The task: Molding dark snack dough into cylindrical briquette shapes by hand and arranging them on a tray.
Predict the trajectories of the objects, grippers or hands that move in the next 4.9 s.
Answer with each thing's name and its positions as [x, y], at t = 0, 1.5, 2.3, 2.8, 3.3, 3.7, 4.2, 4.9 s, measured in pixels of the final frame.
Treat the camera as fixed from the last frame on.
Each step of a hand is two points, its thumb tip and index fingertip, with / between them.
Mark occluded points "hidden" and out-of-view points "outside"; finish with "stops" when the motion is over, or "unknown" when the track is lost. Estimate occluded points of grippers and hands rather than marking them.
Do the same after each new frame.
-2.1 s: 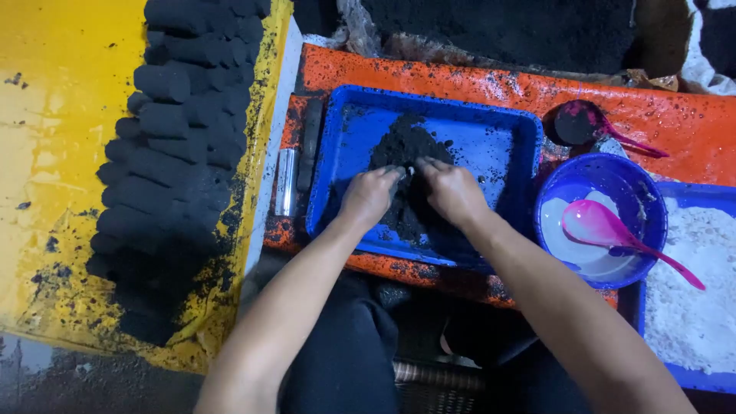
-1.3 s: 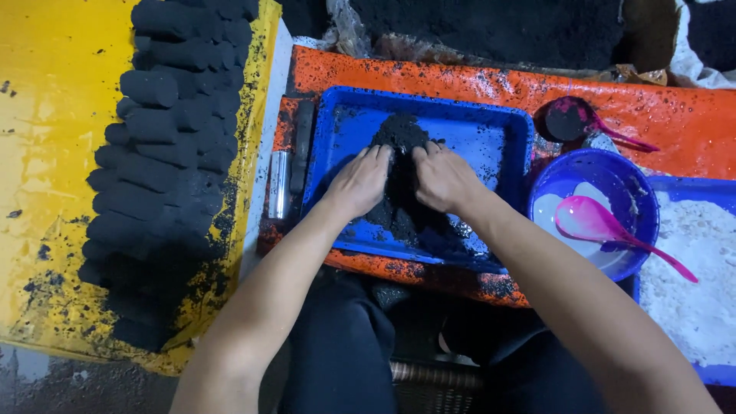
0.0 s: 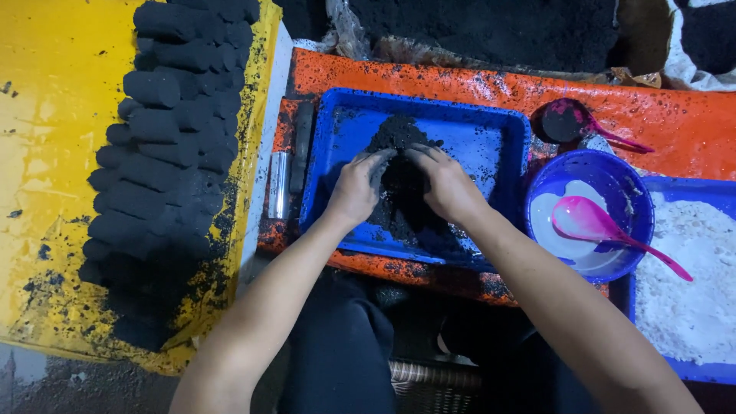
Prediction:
left hand: [380, 168]/[393, 154] [398, 202]/[407, 173] [394, 160]/[396, 162] [395, 177]/[401, 165] [406, 228]/[389, 153] [405, 203]/[396, 140] [384, 177]/[405, 154] [379, 170]/[383, 163]
right hand: [431, 182]/[405, 154] [429, 208]/[411, 174] [436, 181]/[430, 153] [432, 185]/[427, 161] [426, 184]/[439, 152] [398, 151]/[398, 131] [423, 191]/[408, 156] [422, 173]/[430, 168]

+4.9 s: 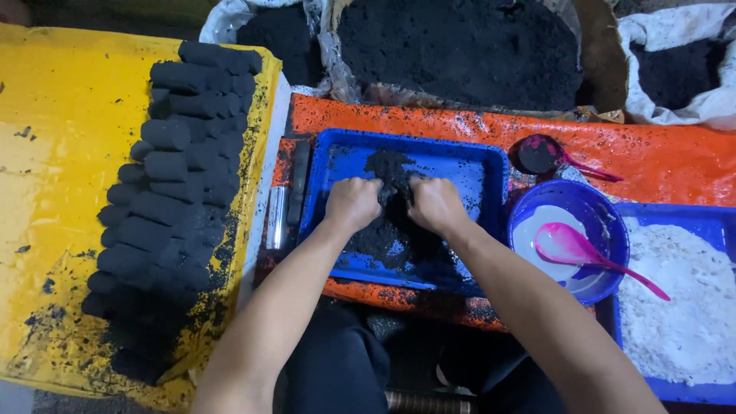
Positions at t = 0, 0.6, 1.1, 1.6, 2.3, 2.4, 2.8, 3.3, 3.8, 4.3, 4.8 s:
left hand: [369, 200]/[373, 194] [371, 206]/[374, 200] [369, 196]/[375, 188] [378, 209]/[384, 180] [406, 184]/[388, 155] [393, 177]/[375, 156] [396, 234]/[387, 180] [368, 218]/[389, 189] [372, 183]/[384, 174] [373, 194]/[373, 191] [372, 199]/[376, 193]
right hand: [410, 202]/[417, 197] [405, 213]/[411, 202] [414, 212]/[413, 205] [413, 219]/[393, 177] [407, 170]/[409, 155] [424, 171]/[427, 154] [385, 213]/[386, 185] [405, 227]/[388, 193] [414, 213]/[403, 175] [409, 214]/[420, 201] [402, 217]/[410, 215]

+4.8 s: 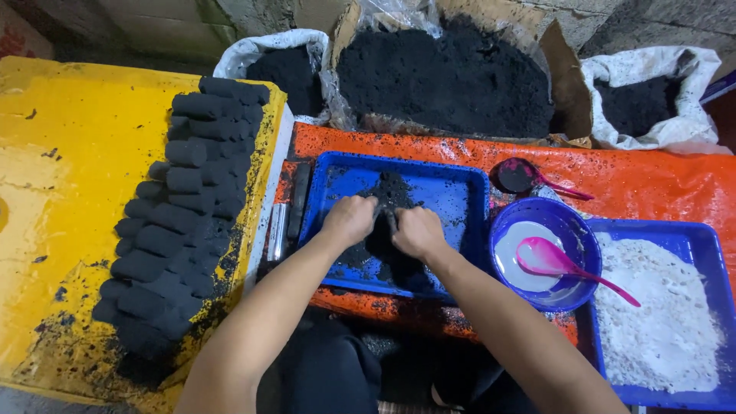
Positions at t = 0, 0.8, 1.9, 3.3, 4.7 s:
black crumbly dough: [383, 227] [387, 221] [388, 222] [389, 219] [389, 211]
left hand: [367, 215]/[371, 210] [358, 275]/[362, 206] [353, 251]/[372, 211] [369, 207]/[365, 205] [392, 223]/[377, 180]
right hand: [395, 231]/[402, 230] [401, 223]/[436, 211] [395, 271]/[397, 201] [408, 218]/[411, 205] [396, 219]/[392, 179]

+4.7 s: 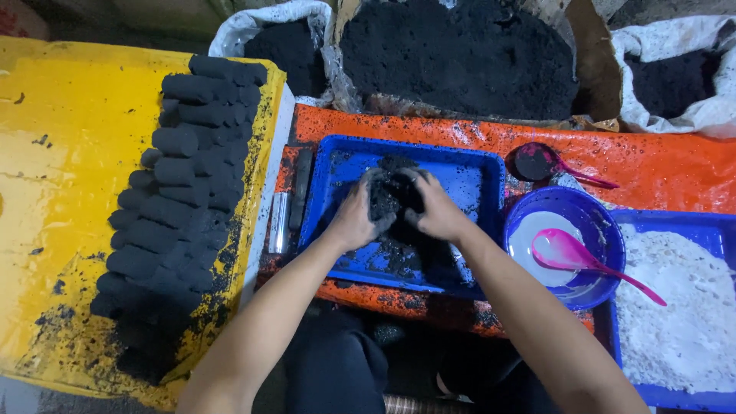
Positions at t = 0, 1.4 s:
left hand: [399, 217]/[383, 170] [378, 197]/[354, 179]
right hand: [404, 211]/[399, 168] [441, 205]/[455, 191]

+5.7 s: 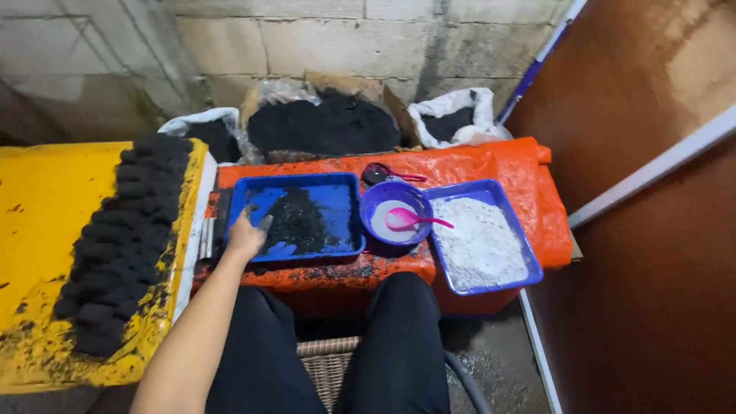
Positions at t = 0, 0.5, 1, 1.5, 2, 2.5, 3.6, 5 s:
stainless steel kettle: hidden hidden [346, 199] [336, 201] [338, 202] [327, 204] [326, 204] [344, 209]
left hand: [269, 216]/[255, 209] [240, 249]/[241, 235] [231, 269]/[243, 260] [224, 275]/[242, 257] stops

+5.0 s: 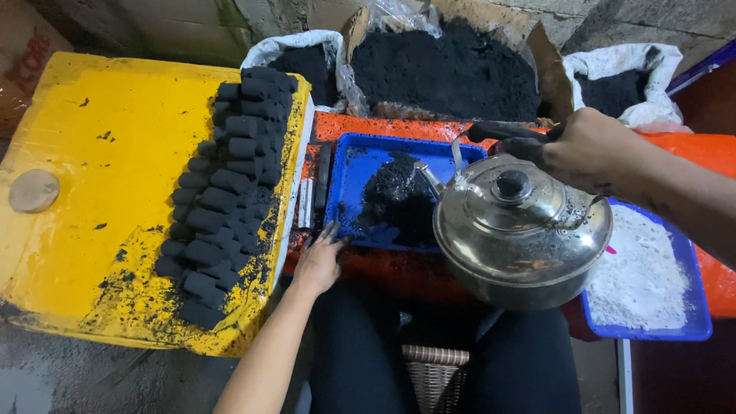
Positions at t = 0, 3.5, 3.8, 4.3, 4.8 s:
left hand: [333, 262]/[349, 237] [319, 277]/[316, 249] [303, 282]/[298, 255] [302, 277]/[299, 250] [365, 254]/[367, 222]

